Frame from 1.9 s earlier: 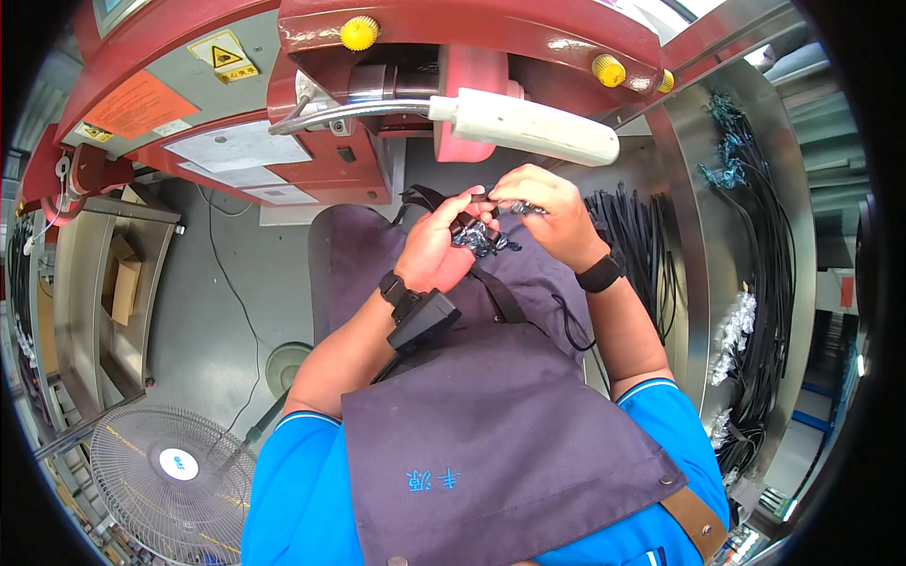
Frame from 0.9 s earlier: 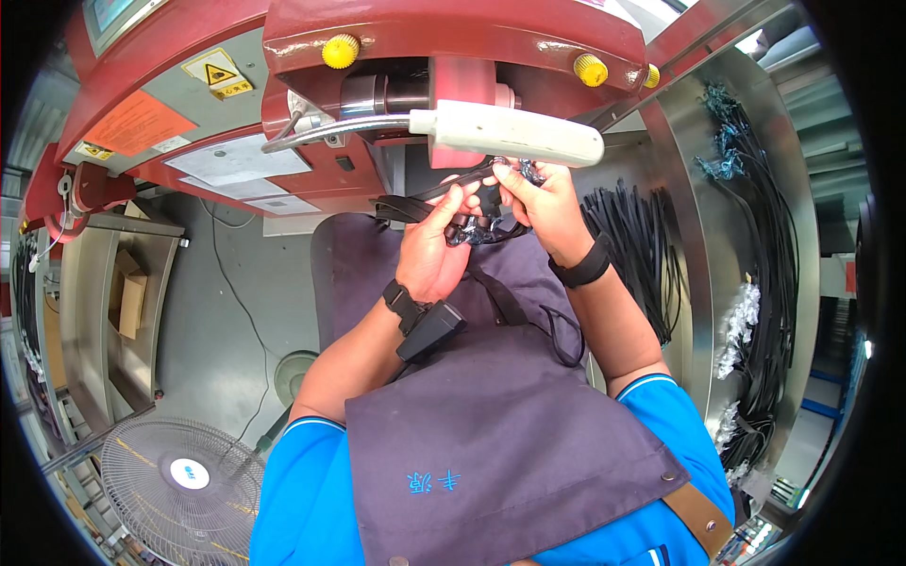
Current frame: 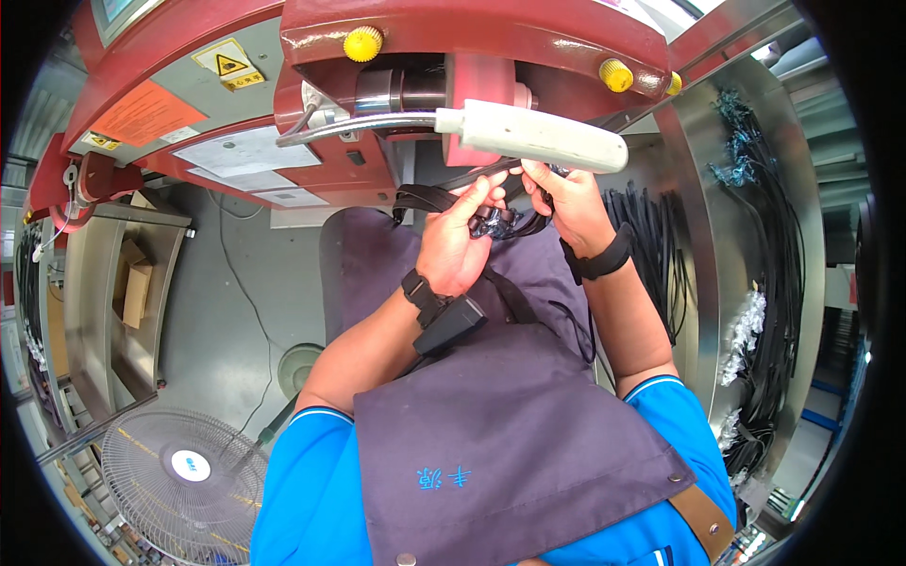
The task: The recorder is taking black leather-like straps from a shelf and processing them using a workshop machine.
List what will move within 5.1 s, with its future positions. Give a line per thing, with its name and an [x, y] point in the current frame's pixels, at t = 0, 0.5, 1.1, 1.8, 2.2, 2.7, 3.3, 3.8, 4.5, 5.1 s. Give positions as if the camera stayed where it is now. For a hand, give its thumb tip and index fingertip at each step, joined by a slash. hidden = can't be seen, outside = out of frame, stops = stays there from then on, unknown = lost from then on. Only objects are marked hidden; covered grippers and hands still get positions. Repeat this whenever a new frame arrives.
small bunch of black straps with buckles: [450, 209] [447, 215] [449, 211] [447, 210] [449, 216] [444, 225] [466, 233] [470, 242] [467, 265] [458, 278]
small bunch of black straps with buckles: [507, 173] [503, 176] [506, 174] [504, 172] [507, 177] [510, 199] [506, 211] [510, 226] [513, 244] [485, 234]
left hand: [477, 181]/[490, 175] [468, 185]/[486, 178] [471, 182]/[491, 178] [469, 182]/[485, 177] [474, 192]/[492, 184] [471, 206]/[476, 191] [484, 206]/[491, 226] [490, 221]/[492, 241] [475, 236]/[481, 252] [476, 259]/[472, 259]
right hand: [529, 158]/[523, 157] [517, 167]/[511, 160] [522, 161]/[516, 157] [519, 157]/[512, 156] [529, 170]/[522, 163] [529, 194]/[525, 184] [506, 193]/[520, 187] [504, 183]/[515, 193] [536, 180]/[535, 191] [508, 197]/[498, 198]

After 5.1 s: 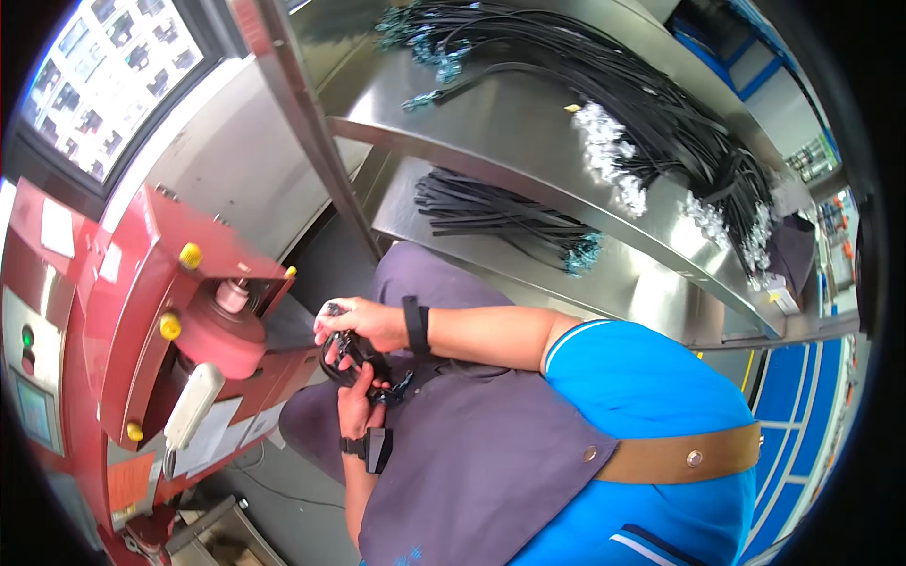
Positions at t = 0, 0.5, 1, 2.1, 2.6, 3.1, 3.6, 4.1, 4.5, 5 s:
small bunch of black straps with buckles: [371, 389] [373, 382] [376, 378] [327, 400] [350, 409] [351, 412] [351, 413] [347, 415] [352, 407] [353, 405]
small bunch of black straps with buckles: [347, 351] [371, 343] [368, 338] [360, 342] [454, 200] hidden hidden hidden hidden hidden
left hand: [366, 366]/[366, 368] [374, 359]/[376, 357] [373, 354]/[378, 352] [300, 386]/[306, 376] [324, 393]/[330, 385] [327, 393]/[333, 387] [329, 393]/[335, 388] [328, 396]/[335, 393] [334, 388]/[344, 387] [339, 387]/[351, 386]
right hand: [323, 322]/[322, 326] [331, 297]/[317, 316] [330, 316]/[330, 315] [340, 336]/[337, 336] [493, 150]/[484, 153] [561, 216]/[557, 222] [562, 232]/[563, 238] [489, 259]/[494, 253] [487, 260]/[487, 255] [512, 196]/[489, 156]

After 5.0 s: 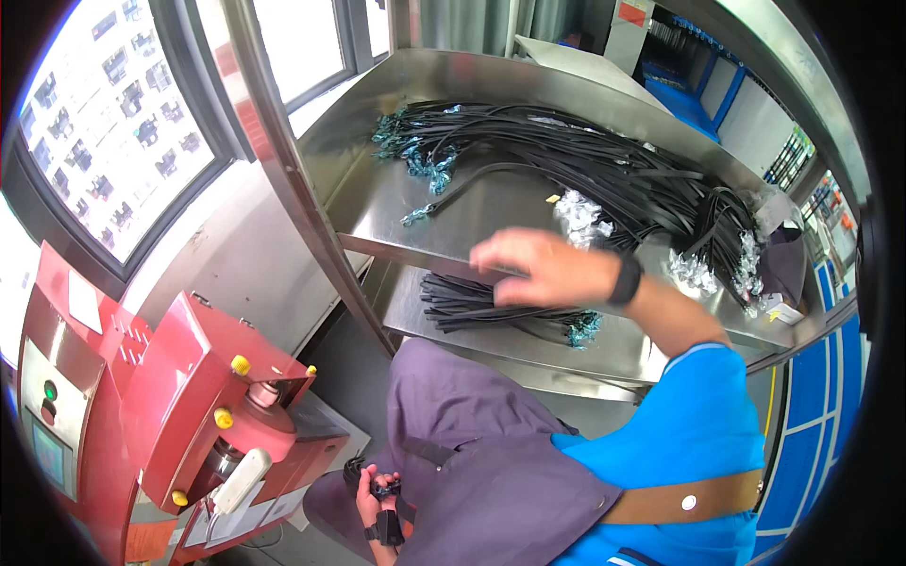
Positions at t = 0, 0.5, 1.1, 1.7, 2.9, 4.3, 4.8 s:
small bunch of black straps with buckles: [375, 487] [375, 485] [376, 485] [374, 482] [376, 488] [370, 462] [367, 469]
bundle of long black straps with blue-wrapped buckles: [531, 130] [495, 127] [487, 78] [566, 62] [380, 478] [377, 448] [379, 441]
left hand: [360, 471]/[373, 470] [362, 469]/[373, 467] [362, 467]/[373, 465] [363, 466]/[372, 465] [363, 472]/[395, 470] [377, 448]/[400, 452] [401, 468]/[401, 465]
right hand: [504, 296]/[482, 263] [482, 145]/[486, 123] [488, 74]/[496, 64] [548, 43]/[589, 45] [380, 454]/[389, 441] [374, 430]/[377, 446] [371, 419]/[374, 433]

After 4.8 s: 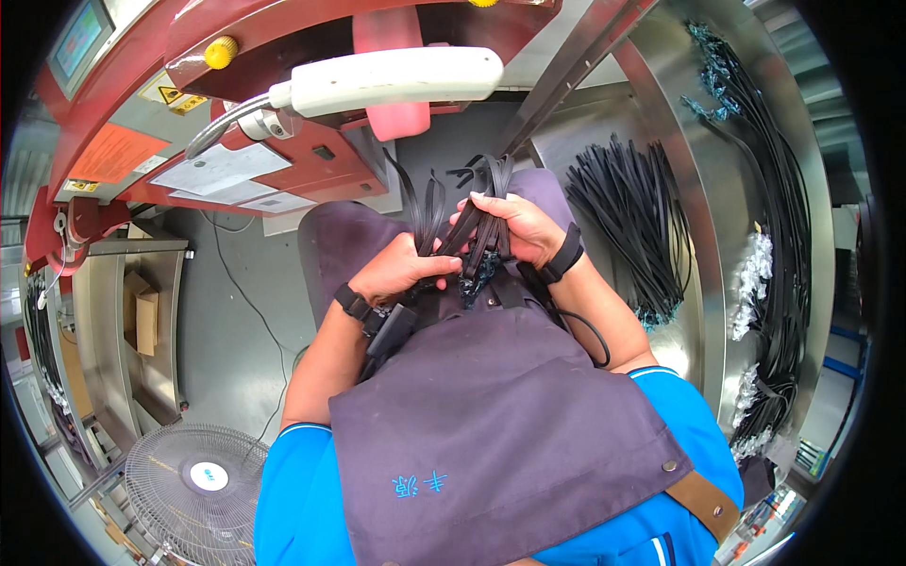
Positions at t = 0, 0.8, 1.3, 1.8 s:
left hand: [461, 263]/[458, 260] [459, 262]/[456, 248] [451, 228]/[453, 232] [462, 241]/[468, 233]
right hand: [479, 193]/[463, 208] [480, 188]/[464, 210] [483, 184]/[451, 206] [462, 195]/[434, 207]

